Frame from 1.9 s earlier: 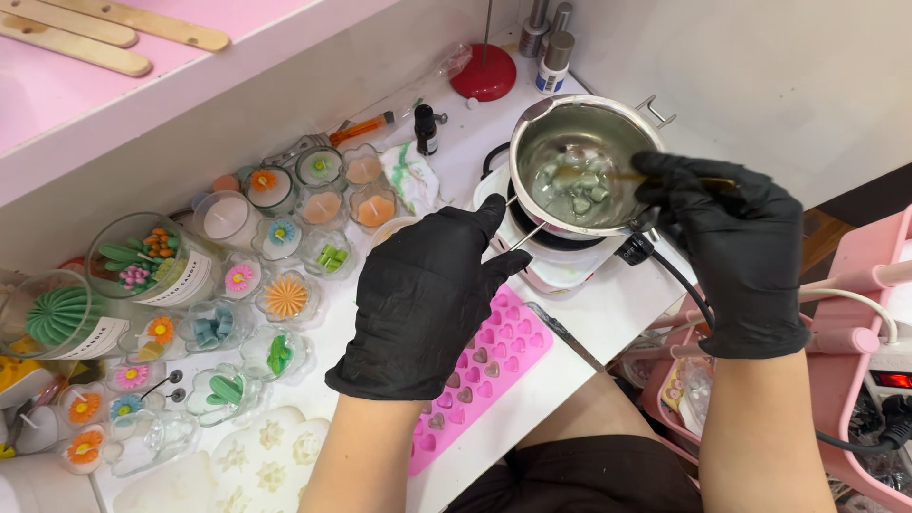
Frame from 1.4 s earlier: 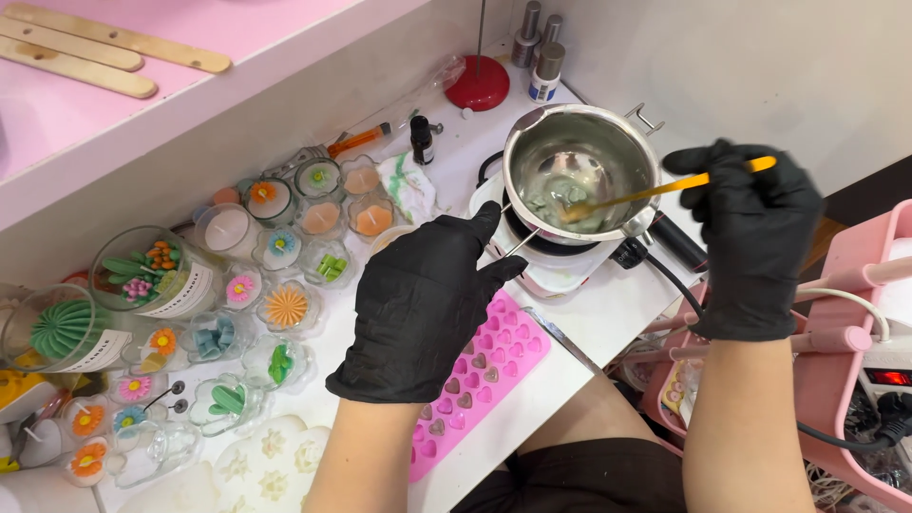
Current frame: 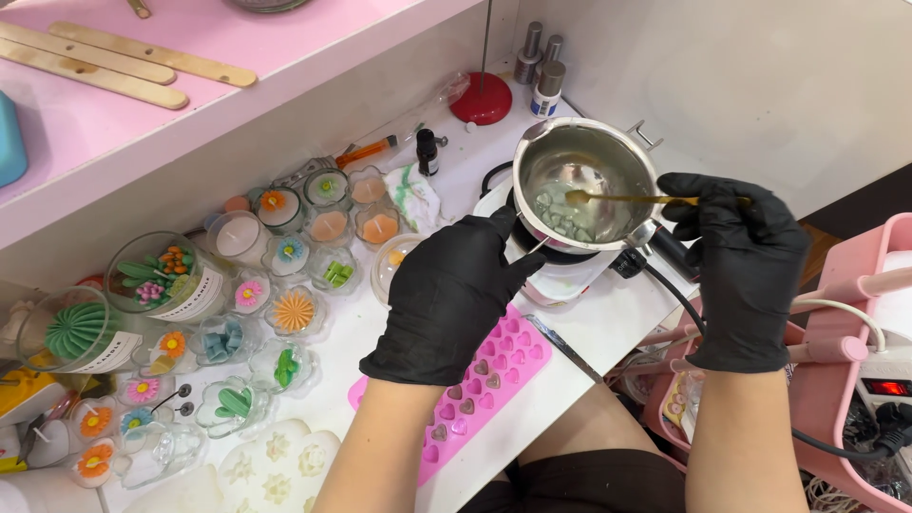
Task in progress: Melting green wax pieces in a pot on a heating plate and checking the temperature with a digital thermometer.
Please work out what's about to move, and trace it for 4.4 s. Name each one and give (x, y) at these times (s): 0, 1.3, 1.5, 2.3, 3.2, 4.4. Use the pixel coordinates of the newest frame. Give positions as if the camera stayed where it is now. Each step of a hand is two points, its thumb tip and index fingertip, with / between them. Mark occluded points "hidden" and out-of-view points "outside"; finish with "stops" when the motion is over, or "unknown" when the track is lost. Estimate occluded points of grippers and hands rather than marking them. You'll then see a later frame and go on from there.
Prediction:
long gold stirring spoon: (656, 200) (693, 177) (694, 163) (697, 162) (663, 123) (668, 133)
left hand: (536, 260)/(521, 215) (540, 266)/(525, 232) (539, 267)/(526, 235) (542, 259)/(521, 231) (535, 261)/(513, 223) (539, 262)/(513, 224)
right hand: (702, 195)/(692, 187) (734, 172)/(742, 172) (736, 150)/(747, 147) (738, 152)/(745, 142) (694, 107)/(700, 96) (692, 116)/(687, 86)

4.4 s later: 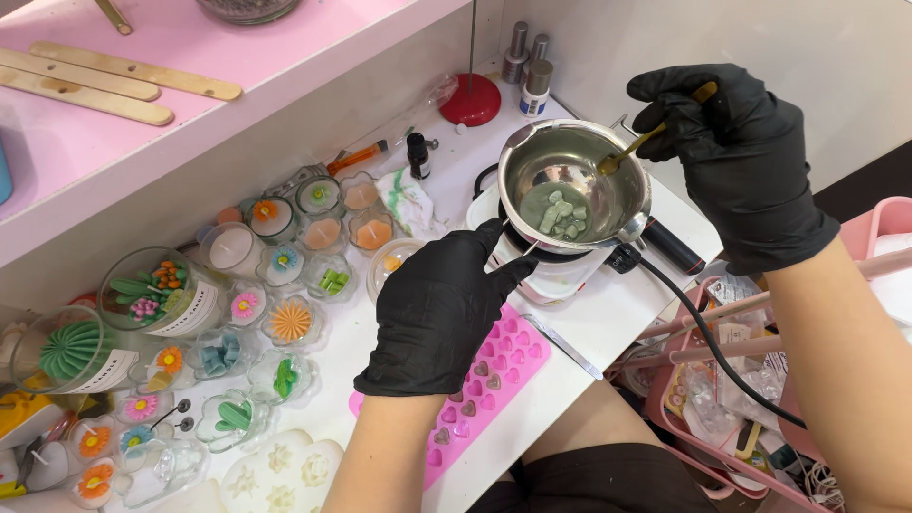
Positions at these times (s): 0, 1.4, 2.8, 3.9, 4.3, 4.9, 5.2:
long gold stirring spoon: (651, 134) (641, 141) (622, 174) (614, 194) (609, 212) (666, 170) (663, 172)
left hand: (528, 267)/(501, 229) (522, 267)/(495, 225) (525, 283)/(495, 212) (520, 283)/(501, 223) (521, 282)/(501, 222) (517, 281)/(500, 220) (510, 284)/(494, 225)
right hand: (675, 116)/(668, 87) (647, 122)/(614, 75) (640, 138)/(626, 119) (673, 170)/(658, 161) (671, 163)/(655, 161) (649, 186)/(638, 179) (625, 189)/(606, 184)

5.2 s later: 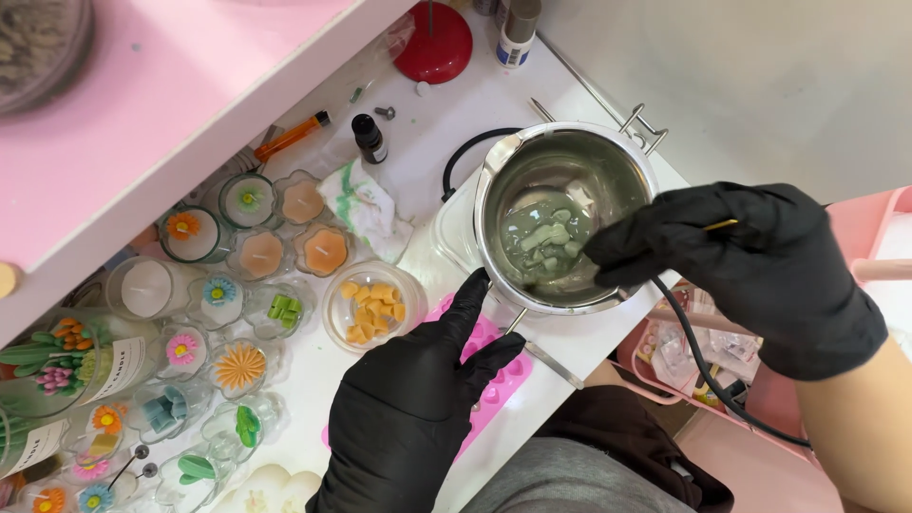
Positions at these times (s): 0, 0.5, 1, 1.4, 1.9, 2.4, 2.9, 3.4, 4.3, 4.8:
steel melting pot with wire handle: (567, 218) (566, 210) (590, 232) (582, 240) (578, 247) (587, 256) (604, 245) stops
long gold stirring spoon: (712, 227) (722, 172) (775, 185) (639, 287) (666, 267) stops
digital probe thermometer: (674, 256) (674, 256) (674, 256) (674, 256) (674, 256) (693, 234) (797, 504) (660, 384) (636, 357) (798, 348)
left hand: (504, 356)/(482, 267) (510, 338)/(473, 264) (522, 366)/(478, 298) (537, 356)/(491, 297) (540, 366)/(489, 306) (547, 379)/(492, 316) outside/(791, 437) (700, 386)/(700, 320) (667, 342)/(672, 298) (597, 331)/(605, 275)
right hand: (656, 241)/(630, 229) (667, 179)/(656, 161) (679, 185)/(667, 163) (649, 253)/(644, 230) (822, 244)/(793, 203) (691, 252)/(703, 242) (791, 415)/(895, 480) (725, 385)/(785, 292) (754, 377)/(741, 306) outside

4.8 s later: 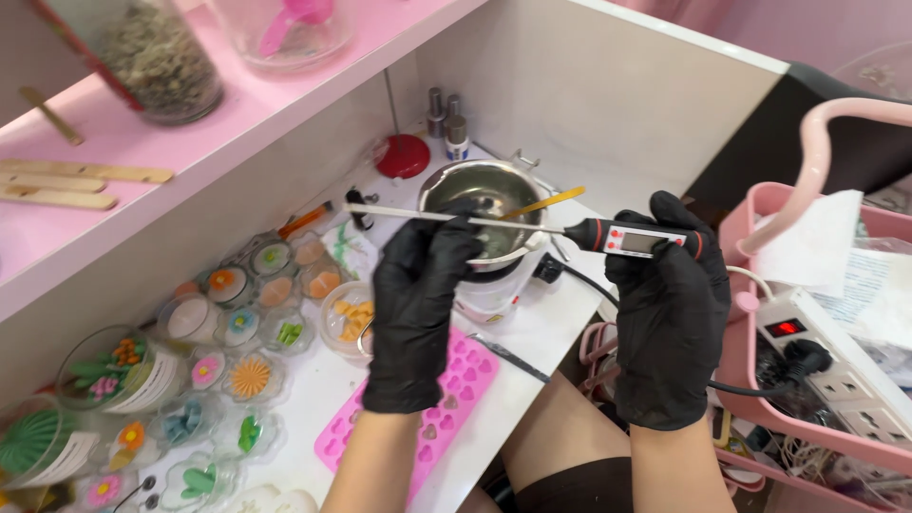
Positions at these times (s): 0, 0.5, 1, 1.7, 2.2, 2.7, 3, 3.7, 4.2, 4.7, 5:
steel melting pot with wire handle: (486, 211) (486, 211) (476, 216) (475, 221) (471, 222) stops
digital probe thermometer: (584, 234) (643, 223) (678, 147) (586, 141) (585, 143) stops
left hand: (458, 239)/(461, 211) (432, 253)/(404, 227) (441, 287)/(408, 266) (443, 295)/(411, 270) stops
right hand: (683, 248)/(664, 215) (680, 224)/(699, 188) (729, 131)/(783, 77) (649, 81)/(630, 40) (679, 63)/(622, 49) (680, 62)/(619, 49) (681, 61)/(618, 52) (678, 66)/(618, 56) (675, 69)/(620, 56) stops

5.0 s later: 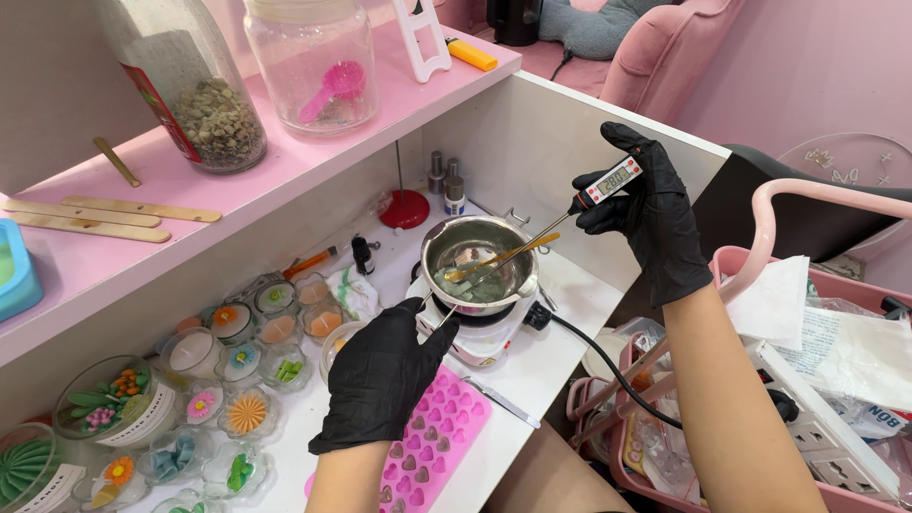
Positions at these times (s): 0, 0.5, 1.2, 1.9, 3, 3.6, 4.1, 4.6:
digital probe thermometer: (579, 204) (581, 204) (586, 202) (601, 205) hidden hidden (634, 252) (560, 316)
green-stained white tissue: (353, 291) (353, 291) (353, 291) (353, 291) (353, 291) (353, 291) (342, 260) (349, 268)
left hand: (450, 326)/(421, 300) (404, 312)/(379, 296) (311, 293)/(306, 291) (350, 275)/(314, 252) (358, 273)/(329, 230) (382, 279)/(368, 221) (292, 243)/(318, 238) (286, 257)/(342, 236)
right hand: (650, 143)/(607, 132) (651, 142)/(609, 128) (645, 147)/(621, 124) (661, 148)/(636, 127) unknown

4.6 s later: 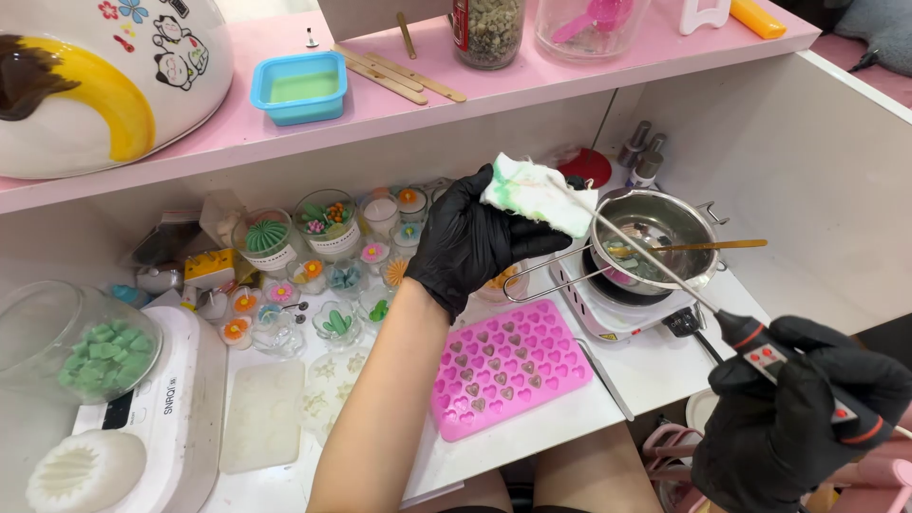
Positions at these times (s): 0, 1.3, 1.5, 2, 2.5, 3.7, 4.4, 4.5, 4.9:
long gold stirring spoon: (688, 247) (688, 247) (688, 247) (688, 247) (688, 247) (748, 257) (750, 253) (752, 258) (729, 269)
digital probe thermometer: (738, 329) (815, 378) (884, 362) (749, 316) (712, 301) stops
green-stained white tissue: (540, 195) (495, 176) (519, 192) (565, 221) stops
left hand: (486, 168)/(535, 168) (490, 180)/(496, 174) (492, 180)/(521, 184) (510, 174)/(542, 176) (584, 285)/(571, 242) (593, 291)/(586, 249) stops
right hand: (794, 369)/(825, 371) (738, 412)/(759, 394) (790, 381)/(817, 374) (740, 346)/(747, 325) (762, 275)/(752, 257) (794, 235)/(770, 241) (797, 241)/(785, 241) (795, 242)/(784, 245) (788, 258)/(764, 256)

